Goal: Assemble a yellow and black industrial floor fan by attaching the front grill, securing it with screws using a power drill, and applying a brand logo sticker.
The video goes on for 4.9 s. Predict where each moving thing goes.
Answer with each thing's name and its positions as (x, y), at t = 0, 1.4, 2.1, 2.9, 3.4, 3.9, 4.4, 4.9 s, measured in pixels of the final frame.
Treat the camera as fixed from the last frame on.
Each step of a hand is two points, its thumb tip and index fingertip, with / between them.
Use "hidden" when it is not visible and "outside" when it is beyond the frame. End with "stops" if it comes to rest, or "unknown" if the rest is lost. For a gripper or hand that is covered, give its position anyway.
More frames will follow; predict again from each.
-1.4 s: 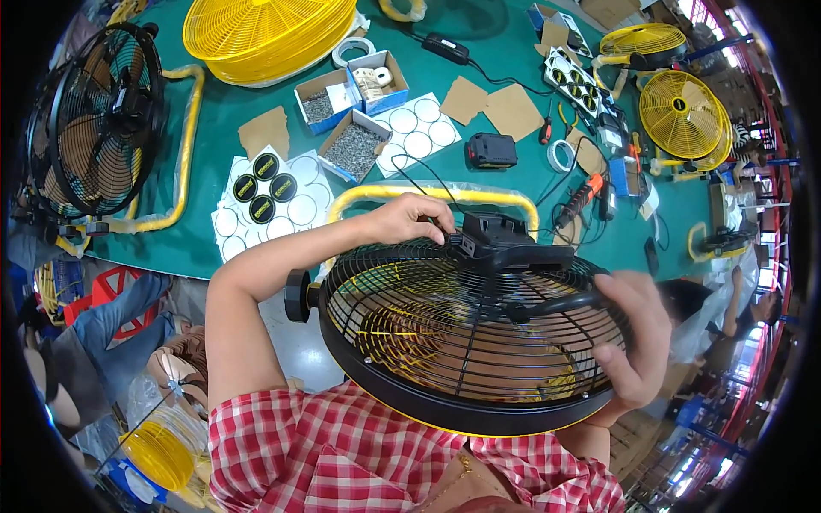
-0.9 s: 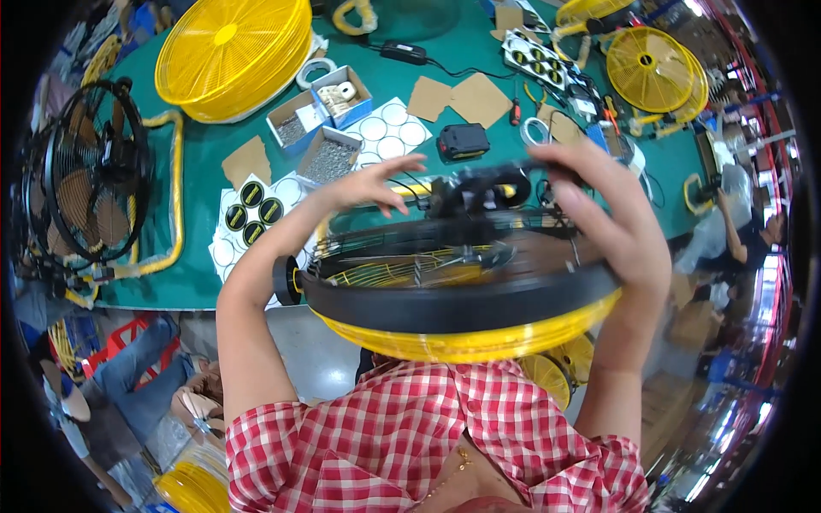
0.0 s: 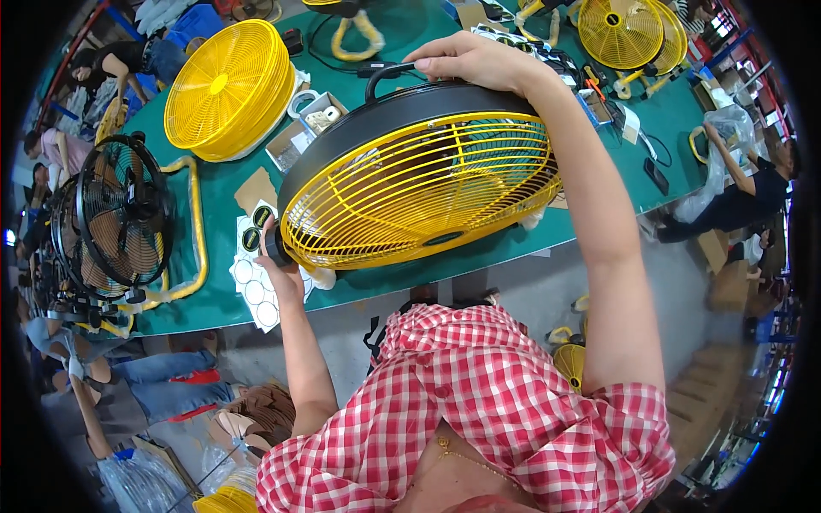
assembled yellow and black floor fan: (417, 183) (614, 307) (556, 290) (546, 284) (547, 284) stops
black floor fan with copper blades and yellow stand: (124, 215) (124, 215) (124, 215) (124, 215) (130, 207) (139, 208) (167, 201) (343, 181)
left hand: (249, 258)/(271, 222) (521, 310)/(515, 293) (452, 253)/(444, 247) (325, 153)/(311, 151) (100, 235)/(97, 250) (90, 187)/(95, 197) (98, 181)/(104, 183) (475, 111)/(484, 113)
right hand: (418, 64)/(411, 60) (622, 304)/(621, 307) (570, 283)/(572, 279) (541, 293)/(539, 294) (501, 279)/(502, 280) (348, 252)/(347, 231) (258, 272)/(247, 231) (485, 227)/(489, 211)

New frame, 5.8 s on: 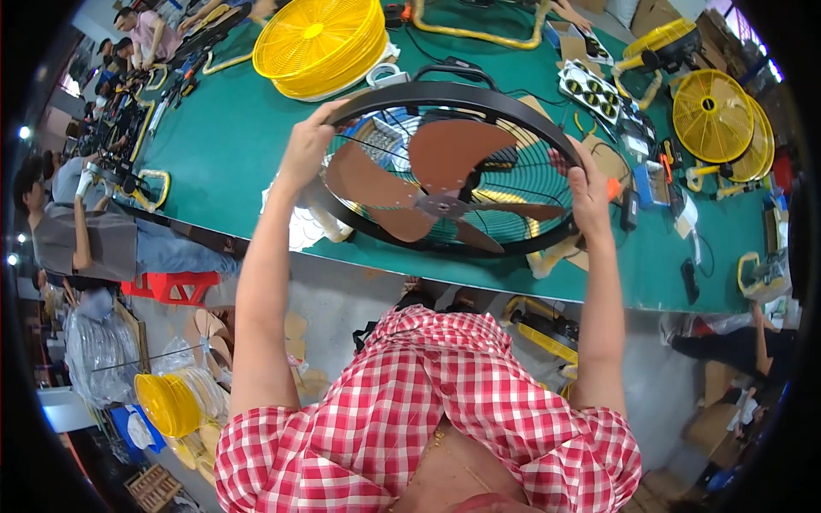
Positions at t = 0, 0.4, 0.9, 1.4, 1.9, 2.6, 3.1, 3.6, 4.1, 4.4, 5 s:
black floor fan with copper blades and yellow stand: (443, 186) (446, 196) (455, 214) (451, 215) (450, 210) (428, 219) stops
round yellow front grill: (314, 32) (314, 32) (314, 32) (313, 34) (317, 17) (513, 107) (522, 96) (455, 156) (461, 166) (449, 192) (443, 209)
left hand: (329, 125)/(350, 101) (378, 82)/(385, 110) (371, 78)/(366, 80) (328, 58)/(324, 62) (182, 44)/(203, 29) (275, 173)/(308, 136) (251, 278)/(266, 192) (330, 233)/(329, 192) (301, 245)/(338, 219) (327, 288)/(327, 238) (360, 278)/(345, 268)
right hand: (575, 170)/(568, 140) (567, 121)/(551, 135) (562, 135)/(557, 149) (565, 144)/(561, 154) (565, 134)/(564, 135) (636, 105)/(616, 98) (633, 83)/(611, 74) (597, 118)/(577, 115) (590, 122)/(573, 122) (589, 119)/(565, 120) (525, 99)/(526, 91)

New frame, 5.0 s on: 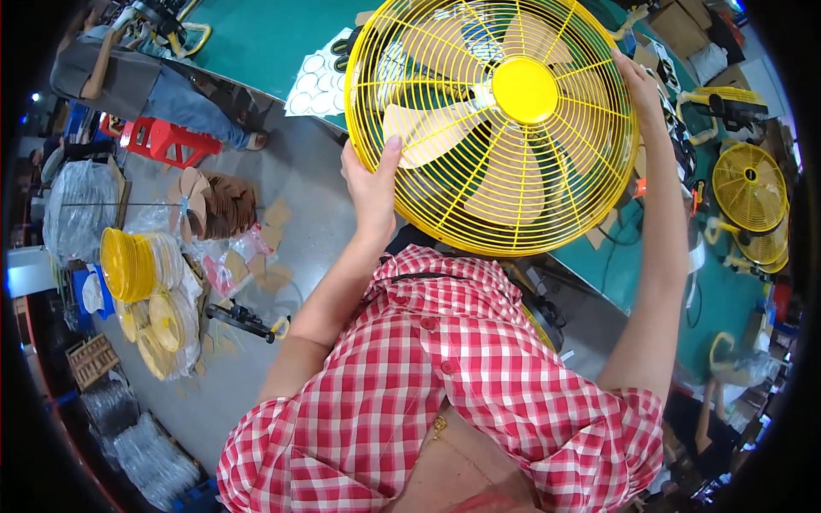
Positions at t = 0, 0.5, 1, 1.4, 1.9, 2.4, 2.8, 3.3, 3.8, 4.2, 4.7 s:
black floor fan with copper blades and yellow stand: (491, 122) (491, 122) (486, 142) (495, 144) (497, 142) (496, 129) (480, 119) stops
round yellow front grill: (498, 118) (493, 118) (486, 134) (495, 133) (496, 132) (503, 116) (480, 108) stops
orange and black power drill: (639, 189) (639, 189) (639, 189) (639, 189) (639, 189) (639, 189) (646, 204) (730, 269) (703, 375) (689, 397) (689, 421)
left hand: (393, 141)/(376, 133) (381, 139)/(342, 134) (391, 141)/(363, 121) (396, 147)/(362, 129) (391, 145)/(359, 126) (346, 140)/(339, 122) (296, 135)/(301, 134) (406, 59)/(415, 52) (414, 57)/(423, 58) (432, 60)/(433, 60) (423, 40)/(423, 42)
right hand: (616, 54)/(614, 54) (590, 45)/(597, 39) (583, 52)/(582, 52) (592, 57)/(590, 56) (592, 58)/(588, 55) (649, 170)/(652, 185) (631, 194)/(635, 198) (722, 271)/(737, 268) (690, 372)/(715, 358) (677, 396)/(713, 394) (685, 400)/(712, 386)

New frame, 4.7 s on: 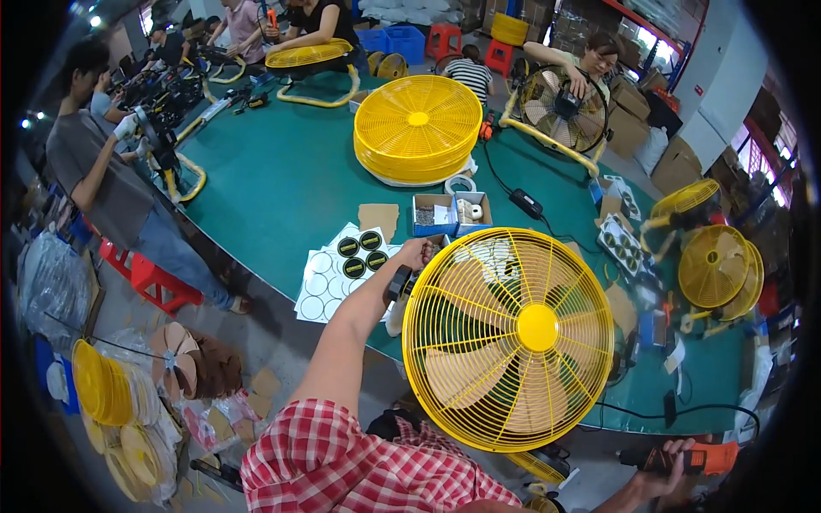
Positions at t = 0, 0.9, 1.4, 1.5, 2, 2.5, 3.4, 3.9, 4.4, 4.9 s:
black floor fan with copper blades and yellow stand: (509, 336) (509, 336) (509, 336) (509, 336) (509, 336) (509, 336) (509, 336) (509, 336) (522, 323) (542, 329)
round yellow front grill: (513, 336) (513, 336) (513, 336) (513, 336) (513, 336) (513, 336) (513, 336) (513, 336) (526, 325) (546, 333)
orange and black power drill: (686, 459) (641, 468) (621, 467) (621, 466) (611, 461) (601, 454) (594, 444) (659, 400) (673, 401) (679, 344)
small metal screws: (427, 251) (435, 423) (491, 456) (491, 457) (495, 450) (492, 447) hidden hidden hidden hidden
left hand: (429, 241)/(430, 245) (437, 413)/(444, 406) (489, 454)/(496, 452) (488, 454)/(496, 453) (494, 449)/(503, 452) (491, 443)/(499, 451) (484, 437)/(487, 441) (539, 402)/(534, 403) (506, 431)/(510, 432) (509, 403)/(516, 407)
right hand: (683, 452)/(701, 434) (641, 488)/(676, 431) (609, 488)/(645, 430) (610, 487)/(645, 429) (591, 485)/(630, 436) (558, 478)/(592, 431) (525, 469)/(531, 436) (648, 399)/(658, 365) (659, 402)/(670, 375) (669, 343)/(672, 325)

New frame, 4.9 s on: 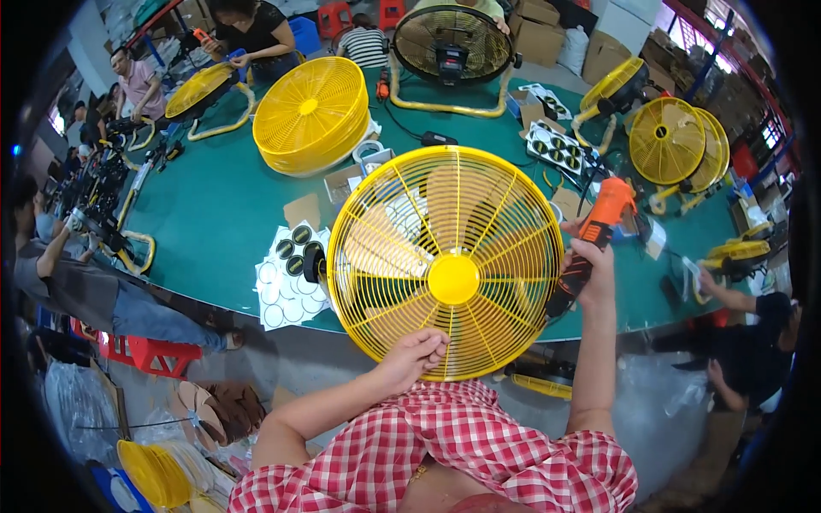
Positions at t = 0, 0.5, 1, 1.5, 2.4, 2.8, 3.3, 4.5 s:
black floor fan with copper blades and yellow stand: (446, 264) (448, 264) (448, 260) (451, 259) (454, 281) stops
round yellow front grill: (449, 267) (450, 269) (451, 267) (453, 266) (457, 284) stops
orange and black power drill: (591, 240) (579, 217) (589, 219) (597, 222) (608, 141) (594, 133) (592, 114) (524, 82)
small metal screws: hidden hidden hidden hidden (439, 210) (436, 215) (459, 161) hidden
left hand: (436, 340)/(445, 342) (362, 280)/(374, 274) (322, 205)/(333, 210) (318, 212)/(329, 214) (424, 206)/(433, 204) (426, 214)/(440, 213) (450, 161)/(454, 158) (430, 152)/(433, 165)
right hand: (580, 242)/(582, 223) (570, 221)/(567, 206) (583, 231)/(575, 213) (592, 235)/(582, 213) (643, 146)/(632, 81) (625, 143)/(606, 68) (573, 125)/(595, 59) (466, 106)/(480, 66)

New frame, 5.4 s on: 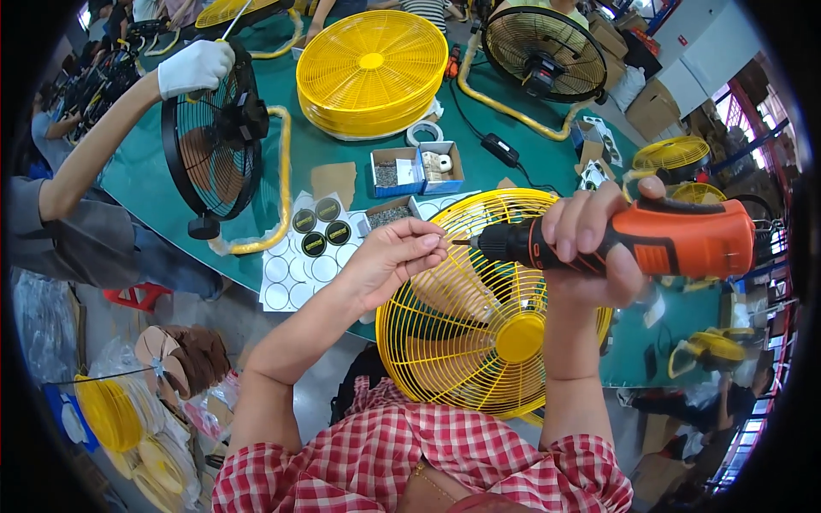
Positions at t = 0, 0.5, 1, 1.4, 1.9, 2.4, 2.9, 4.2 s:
orange and black power drill: (622, 240) (610, 224) (600, 213) (583, 211) (595, 222) (589, 210) (559, 223) (528, 167)
small metal screws: (444, 240) (442, 260) (450, 228) (450, 209) (448, 220) (449, 224) (458, 212) (359, 228)
left hand: (429, 237)/(440, 228) (432, 255)/(445, 249) (442, 230)/(448, 223) (446, 208)/(450, 207) (438, 218)/(446, 214) (446, 222)/(451, 220) (446, 221)/(456, 210) (358, 208)/(367, 208)
right hand: (625, 257)/(646, 167) (616, 250)/(628, 156) (595, 215)/(610, 149) (551, 207)/(580, 150) (598, 230)/(619, 156) (590, 221)/(604, 148) (497, 222)/(537, 171) (540, 142)/(534, 139)

